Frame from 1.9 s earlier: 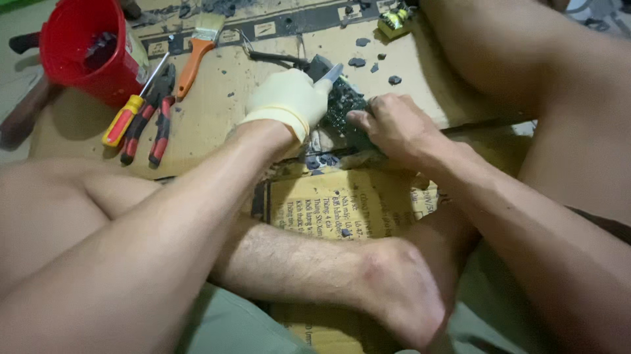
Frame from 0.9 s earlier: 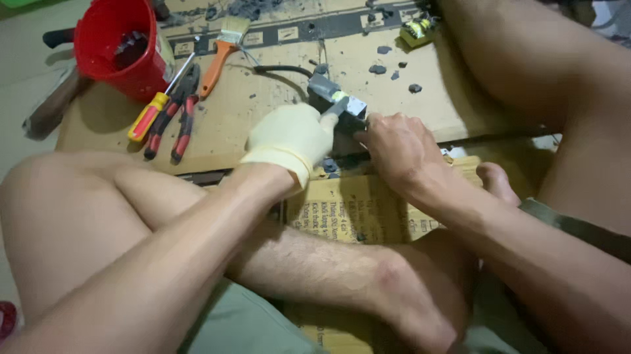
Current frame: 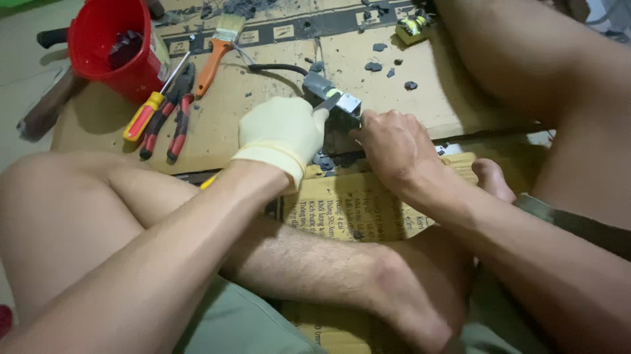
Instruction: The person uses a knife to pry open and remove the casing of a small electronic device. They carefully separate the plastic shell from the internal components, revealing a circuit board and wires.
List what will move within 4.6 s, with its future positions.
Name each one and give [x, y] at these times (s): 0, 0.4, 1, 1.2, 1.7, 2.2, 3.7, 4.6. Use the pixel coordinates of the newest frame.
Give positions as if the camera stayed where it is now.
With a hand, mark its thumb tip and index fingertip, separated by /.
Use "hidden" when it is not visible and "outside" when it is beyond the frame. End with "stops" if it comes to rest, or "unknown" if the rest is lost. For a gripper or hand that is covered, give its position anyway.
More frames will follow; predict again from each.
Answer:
circuit board with gray casing and black cable: [345, 110] [345, 112] [346, 108] [344, 109] [343, 112] [340, 116] [337, 117] [331, 131]
knife with yellow handle: [323, 108] [325, 113] [342, 117] [332, 112] [334, 118] [321, 117] [251, 113] [236, 89]
left hand: [321, 114]/[304, 125] [327, 114]/[306, 131] [345, 112]/[322, 133] [334, 110]/[311, 128] [333, 113]/[311, 133] [318, 112]/[301, 128] [285, 142]/[271, 140] [272, 149]/[267, 129]
right hand: [362, 132]/[369, 137] [368, 133]/[371, 137] [370, 128]/[370, 138] [370, 130]/[369, 135] [365, 130]/[369, 137] [363, 131]/[369, 140] [334, 144]/[347, 127] [335, 163]/[352, 115]

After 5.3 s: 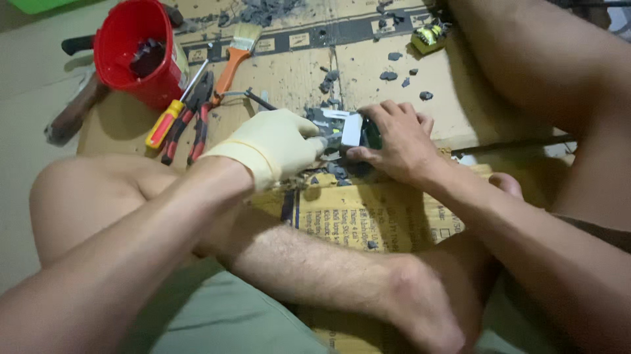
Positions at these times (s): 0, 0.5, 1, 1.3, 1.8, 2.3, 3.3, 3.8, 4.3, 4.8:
circuit board with gray casing and black cable: [357, 131] [362, 132] [360, 133] [360, 134] [359, 135] [314, 129] [328, 129] [337, 128] stops
small screwdriver with wrapped handle: [314, 144] hidden hidden hidden hidden hidden hidden [344, 141] [348, 140] [353, 139]
left hand: [326, 142]/[323, 141] [318, 133]/[321, 137] [318, 122]/[302, 134] [325, 136]/[319, 129] [334, 127]/[317, 135] [375, 127]/[375, 126] [398, 137]/[395, 134] [415, 131]/[417, 134] [403, 135]/[404, 138] [387, 136]/[387, 143]
right hand: [350, 152]/[361, 113] [353, 155]/[361, 112] [355, 155]/[359, 115] [355, 155]/[358, 113] [354, 160]/[358, 114] [362, 156]/[364, 130] [380, 141]/[377, 134] [378, 131]/[379, 108] [371, 139]/[376, 126] [365, 146]/[370, 136]

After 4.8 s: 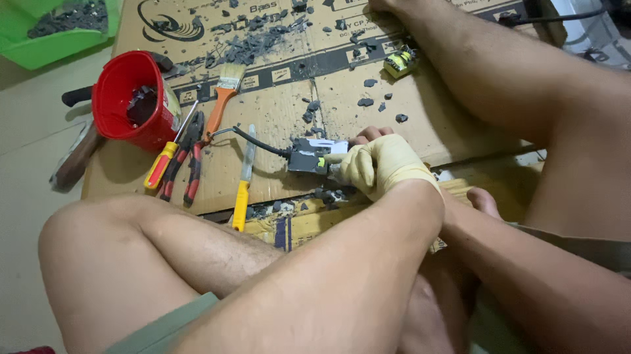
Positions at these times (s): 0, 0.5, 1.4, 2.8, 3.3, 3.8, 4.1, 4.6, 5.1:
circuit board with gray casing and black cable: [323, 156] [293, 156] [331, 162] [342, 196] [344, 194] [334, 164] [333, 159] [336, 174] [325, 181]
small screwdriver with wrapped handle: [335, 167] [322, 175] [290, 192] [286, 219] [286, 218] [284, 210] [283, 204] [286, 203] [284, 221]
left hand: [367, 162]/[368, 168] [340, 166]/[338, 177] [287, 199]/[288, 190] [285, 229]/[281, 230] [287, 228]/[283, 224] [283, 221]/[287, 201] [273, 215]/[285, 207] [279, 206]/[290, 190] [282, 226]/[289, 214]
right hand: [350, 170]/[353, 161] [352, 170]/[358, 142] [336, 175]/[338, 149] [332, 220]/[341, 179] [332, 218]/[338, 178] [334, 138]/[352, 144] [324, 180]/[340, 131] [337, 196]/[341, 154] [333, 193]/[329, 164]

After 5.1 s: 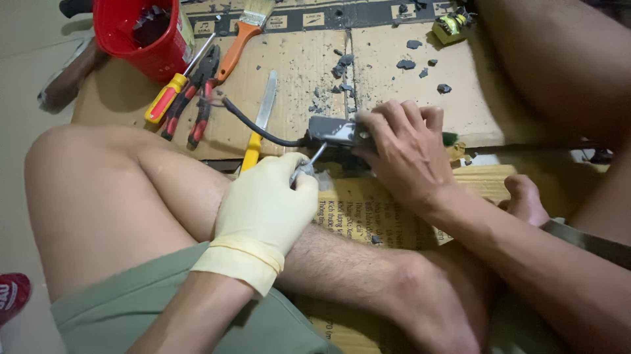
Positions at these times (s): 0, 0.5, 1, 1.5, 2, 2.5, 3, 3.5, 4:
circuit board with gray casing and black cable: [357, 134] [356, 139] [355, 139] [357, 144] [364, 153] [385, 125] [409, 130] [389, 125] [383, 125]
small screwdriver with wrapped handle: [305, 170] [312, 178] [313, 174] [297, 161] [299, 185] [303, 169] [332, 142] [321, 151] [333, 138]
left hand: [304, 174]/[310, 164] [313, 183]/[310, 166] [314, 179]/[308, 161] [292, 163]/[299, 157] [304, 186]/[316, 175] [317, 172]/[307, 166] [335, 133]/[326, 166] [325, 150]/[330, 146] [330, 143]/[329, 150]
right hand: [358, 153]/[362, 117] [375, 149]/[373, 139] [362, 146]/[368, 130] [364, 160]/[369, 138] [342, 179]/[356, 130] [357, 133]/[372, 99] [326, 154]/[320, 155] [354, 139]/[380, 94] [359, 143]/[380, 107]

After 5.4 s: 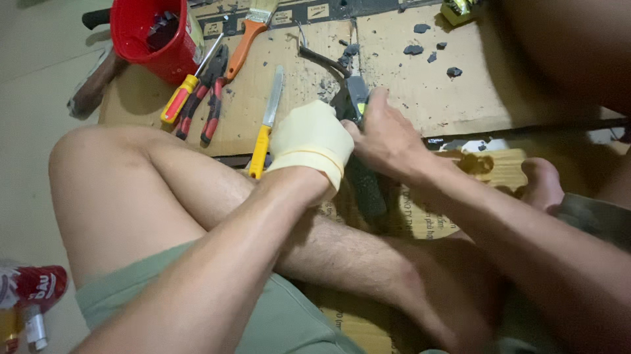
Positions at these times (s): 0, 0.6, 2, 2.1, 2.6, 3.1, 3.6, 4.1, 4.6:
circuit board with gray casing and black cable: [361, 143] [369, 136] [376, 143] [378, 143] [371, 137] [354, 129] [375, 129] stops
left hand: [342, 124]/[334, 125] [349, 98]/[344, 102] [324, 122]/[336, 113] [326, 119]/[336, 109] [343, 105]/[342, 104] [322, 106]/[320, 105] [348, 108]/[350, 118] [337, 98]/[338, 106] [344, 114]/[332, 112]
right hand: [343, 128]/[364, 115] [356, 110]/[374, 114] [339, 120]/[361, 70] [341, 123]/[378, 66] [343, 130]/[382, 98] [330, 136]/[361, 86] [344, 123]/[375, 87] [341, 120]/[374, 87] [337, 120]/[374, 86]

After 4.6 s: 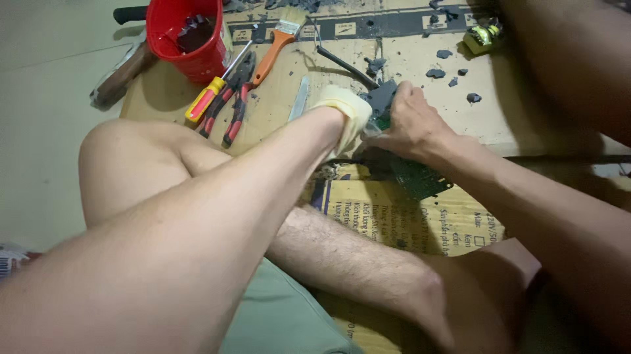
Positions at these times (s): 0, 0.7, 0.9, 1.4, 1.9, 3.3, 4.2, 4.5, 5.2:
circuit board with gray casing and black cable: [396, 143] [423, 139] [421, 136] [434, 102] [415, 112] [420, 103] [411, 113] stops
small screwdriver with wrapped handle: hidden [351, 114] [349, 131] [357, 129] hidden hidden [387, 71] [378, 67] [354, 60]
left hand: [365, 127]/[353, 125] [356, 121]/[361, 118] [351, 134]/[355, 130] [353, 136]/[365, 129] [370, 119]/[370, 125] [387, 100]/[379, 106] [380, 95]/[378, 89] [375, 80]/[375, 86] [369, 100]/[364, 89]
right hand: [358, 133]/[397, 103] [378, 143]/[412, 112] [390, 141]/[414, 105] [429, 89]/[439, 98] [400, 112]/[422, 118] [409, 104]/[428, 111] [394, 125]/[418, 116] [394, 123]/[416, 114] [389, 113]/[412, 114]

